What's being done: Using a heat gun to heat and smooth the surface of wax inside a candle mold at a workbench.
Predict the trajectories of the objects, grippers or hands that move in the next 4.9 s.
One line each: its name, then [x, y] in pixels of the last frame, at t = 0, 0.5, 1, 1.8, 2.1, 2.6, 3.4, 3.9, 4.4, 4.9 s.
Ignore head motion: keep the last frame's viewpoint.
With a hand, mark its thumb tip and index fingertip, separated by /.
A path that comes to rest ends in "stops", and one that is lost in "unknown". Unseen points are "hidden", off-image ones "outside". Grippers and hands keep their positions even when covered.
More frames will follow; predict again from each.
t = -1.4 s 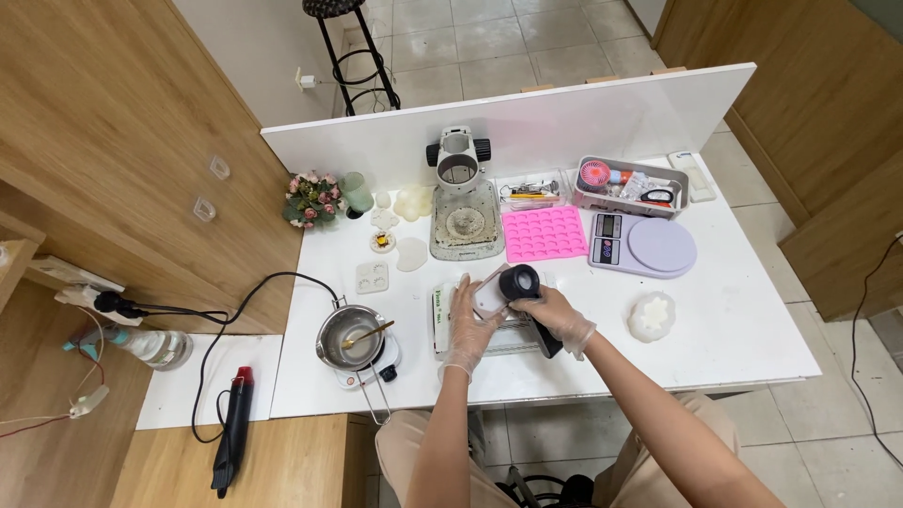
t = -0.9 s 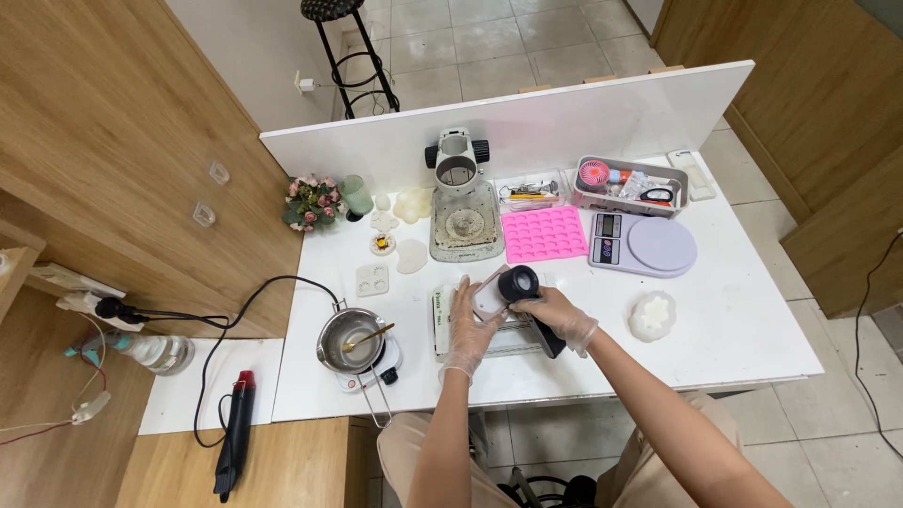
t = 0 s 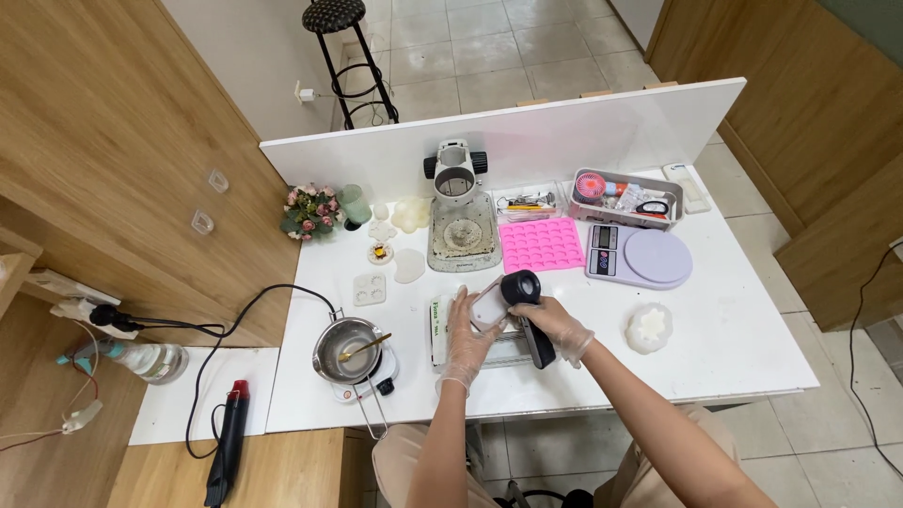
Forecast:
black handheld magnifier with round head: [523, 296] [521, 299] [516, 306] [519, 306] [521, 307] [518, 310] [512, 315] [519, 306] stops

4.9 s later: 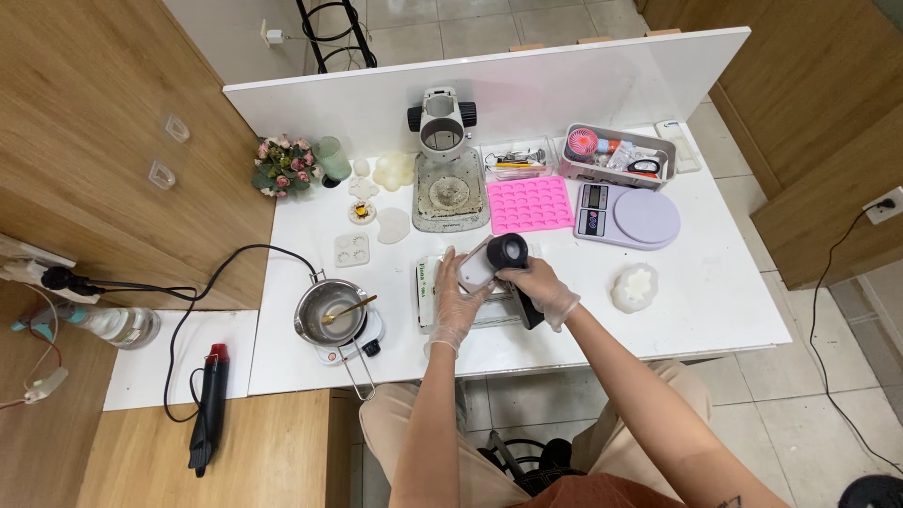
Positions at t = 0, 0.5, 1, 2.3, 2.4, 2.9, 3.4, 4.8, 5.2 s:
black handheld magnifier with round head: [511, 260] [516, 254] [509, 259] [507, 264] [518, 258] [518, 274] [438, 281] [444, 269] [448, 273]
left hand: [492, 290]/[465, 254] [493, 289]/[464, 254] [492, 289]/[465, 254] [492, 290]/[464, 254] [494, 294]/[463, 256] [524, 331]/[489, 285] [456, 316]/[437, 302] [459, 278]/[443, 274] [462, 283]/[445, 277]
right hand: [496, 280]/[502, 269] [500, 273]/[499, 271] [498, 278]/[501, 269] [497, 282]/[499, 273] [501, 275]/[501, 274] [510, 277]/[503, 282] [503, 280]/[480, 232] [481, 299]/[489, 250] [482, 298]/[489, 249]

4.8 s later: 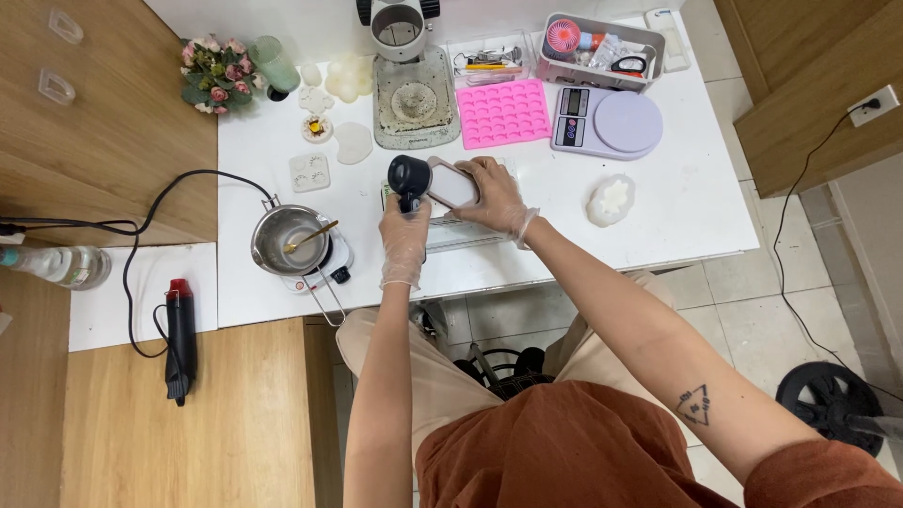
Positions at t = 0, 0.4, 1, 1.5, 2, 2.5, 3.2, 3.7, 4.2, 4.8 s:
right hand: [451, 219]/[459, 164] [452, 218]/[459, 163] [456, 218]/[460, 164] [455, 221]/[464, 158] [448, 242]/[452, 177] [446, 240]/[449, 181] [441, 230]/[446, 171] [439, 229]/[434, 180] stops

